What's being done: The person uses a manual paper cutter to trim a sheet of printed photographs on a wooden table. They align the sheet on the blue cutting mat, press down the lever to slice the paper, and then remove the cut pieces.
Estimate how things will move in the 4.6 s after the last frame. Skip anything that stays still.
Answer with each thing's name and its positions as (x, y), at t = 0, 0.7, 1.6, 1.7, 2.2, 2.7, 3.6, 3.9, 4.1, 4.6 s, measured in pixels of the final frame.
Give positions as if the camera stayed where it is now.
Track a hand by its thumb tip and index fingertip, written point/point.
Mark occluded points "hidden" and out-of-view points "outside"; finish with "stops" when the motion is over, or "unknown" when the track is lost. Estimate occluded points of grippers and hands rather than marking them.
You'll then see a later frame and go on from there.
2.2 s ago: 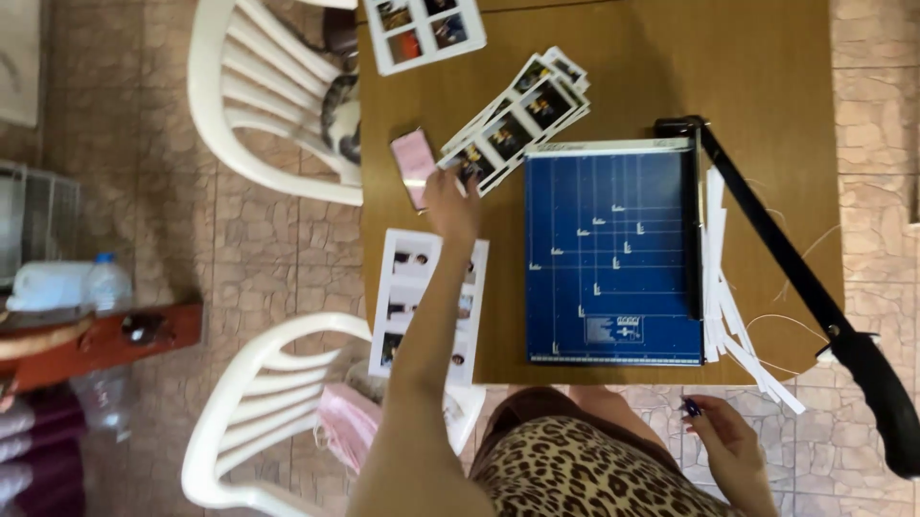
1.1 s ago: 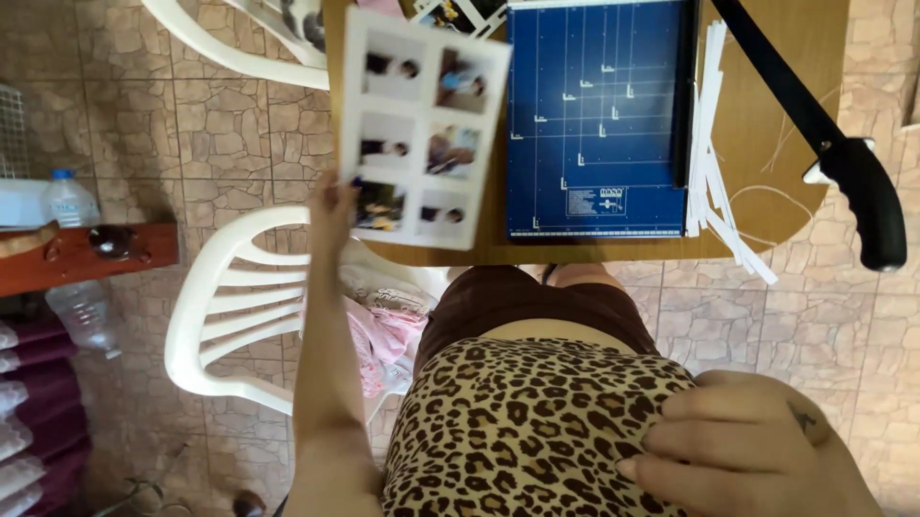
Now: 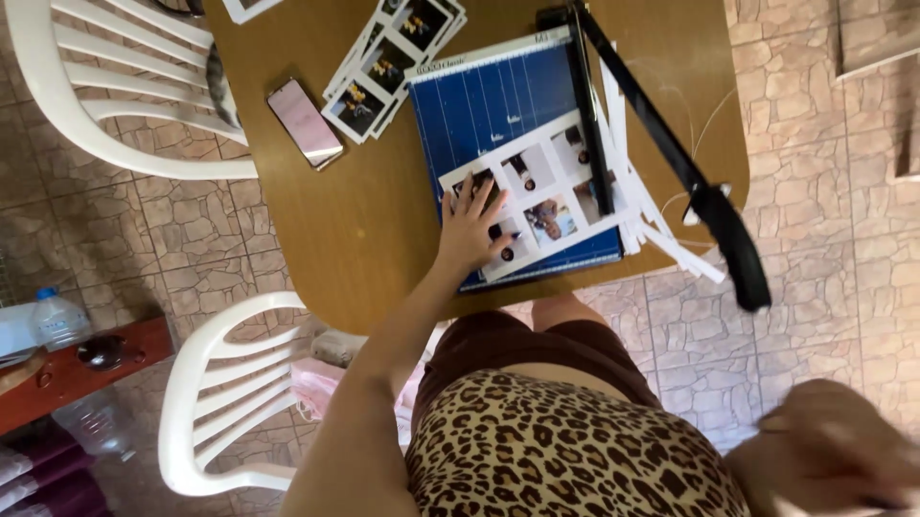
white sheet with six printed photos: (529, 197) (512, 128) (511, 131) (512, 131) (512, 133) (512, 134) (514, 128) stops
black paper cutter lever: (676, 155) (676, 155) (676, 155) (676, 155) (676, 155) (676, 155) (676, 155) (671, 155) (658, 155) (633, 165)
left hand: (511, 231)/(505, 190) (480, 147)/(481, 108) (480, 150)/(482, 109) (480, 149)/(482, 109) (480, 149)/(483, 108) (481, 149)/(483, 108) stops
right hand: (832, 421)/(786, 428) (725, 189)/(716, 190) (597, 81)/(601, 81) (598, 82)/(602, 83) (597, 87)/(602, 88) (601, 91)/(606, 93) (639, 139)/(632, 157) (716, 233)/(730, 258) (690, 254)/(701, 286) (661, 280)/(666, 303)

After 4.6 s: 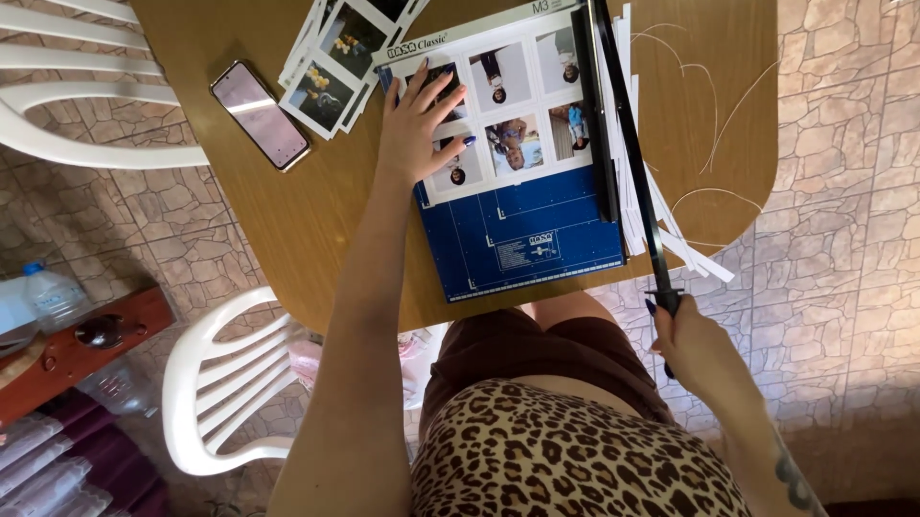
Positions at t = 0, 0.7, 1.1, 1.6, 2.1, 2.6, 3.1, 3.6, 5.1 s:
black paper cutter lever: (638, 175) (619, 151) (635, 169) (683, 198) (683, 198) (683, 198) (683, 198) (648, 181) (684, 193)
right hand: (659, 309)/(663, 329) (630, 286)/(639, 282) (653, 312)/(658, 315) (770, 300)/(766, 319) (611, 72)/(595, 49) (612, 72)/(596, 52) (697, 110)/(683, 159) (681, 321)/(675, 342) (762, 221)/(731, 257)

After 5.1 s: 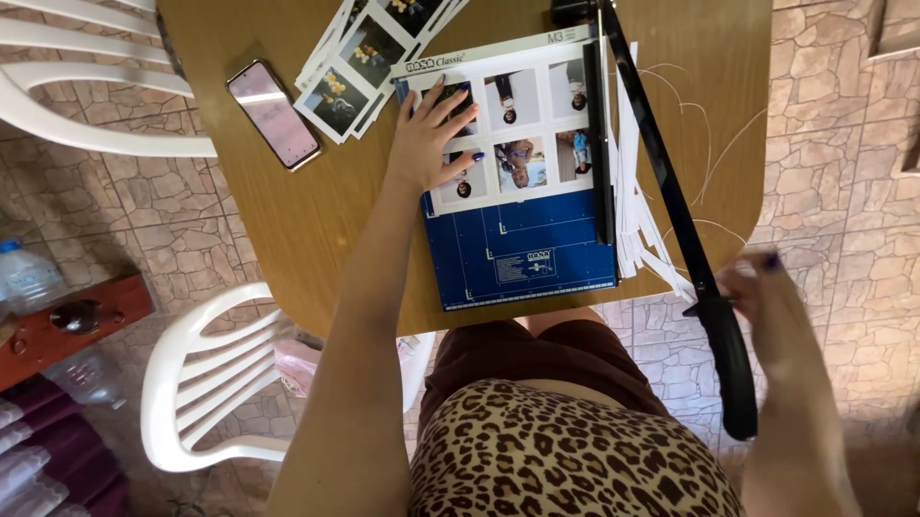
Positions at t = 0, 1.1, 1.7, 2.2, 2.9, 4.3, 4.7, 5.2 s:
white sheet with six printed photos: (513, 132) (510, 132) (511, 134) (513, 130) (512, 134) (495, 196) (474, 218) (472, 222)
left hand: (475, 152)/(478, 110) (474, 153)/(477, 109) (474, 153)/(477, 109) (476, 150)/(479, 106) (475, 153)/(478, 108) (457, 212)/(468, 169) (408, 218)/(374, 194) (390, 223)/(387, 231)
right hand: (751, 251)/(721, 283) (612, 50)/(607, 43) (702, 67)/(706, 64) (664, 88)/(653, 86) (650, 34)/(654, 29) (754, 304)/(742, 318) (613, 281)/(610, 277) (572, 190)/(583, 156)

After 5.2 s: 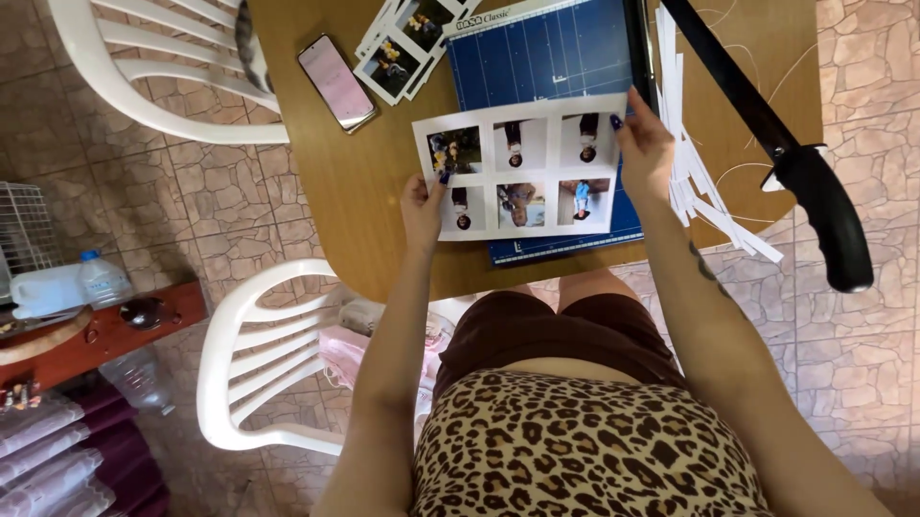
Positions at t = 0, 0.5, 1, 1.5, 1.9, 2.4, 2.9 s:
white sheet with six printed photos: (522, 169) (513, 128) (501, 88) (499, 83) (493, 79) (487, 76) (527, 133)
left hand: (441, 178)/(438, 186) (430, 154)/(425, 152) (398, 120)/(390, 121) (388, 125)/(373, 108) (379, 124)/(364, 109) (378, 115)/(369, 108) (492, 69)/(498, 53)
right hand: (622, 128)/(633, 89) (631, 131)/(635, 92) (644, 138)/(656, 122) (649, 137)/(701, 89) (657, 138)/(720, 83) (637, 143)/(691, 83) (639, 211)/(643, 207)

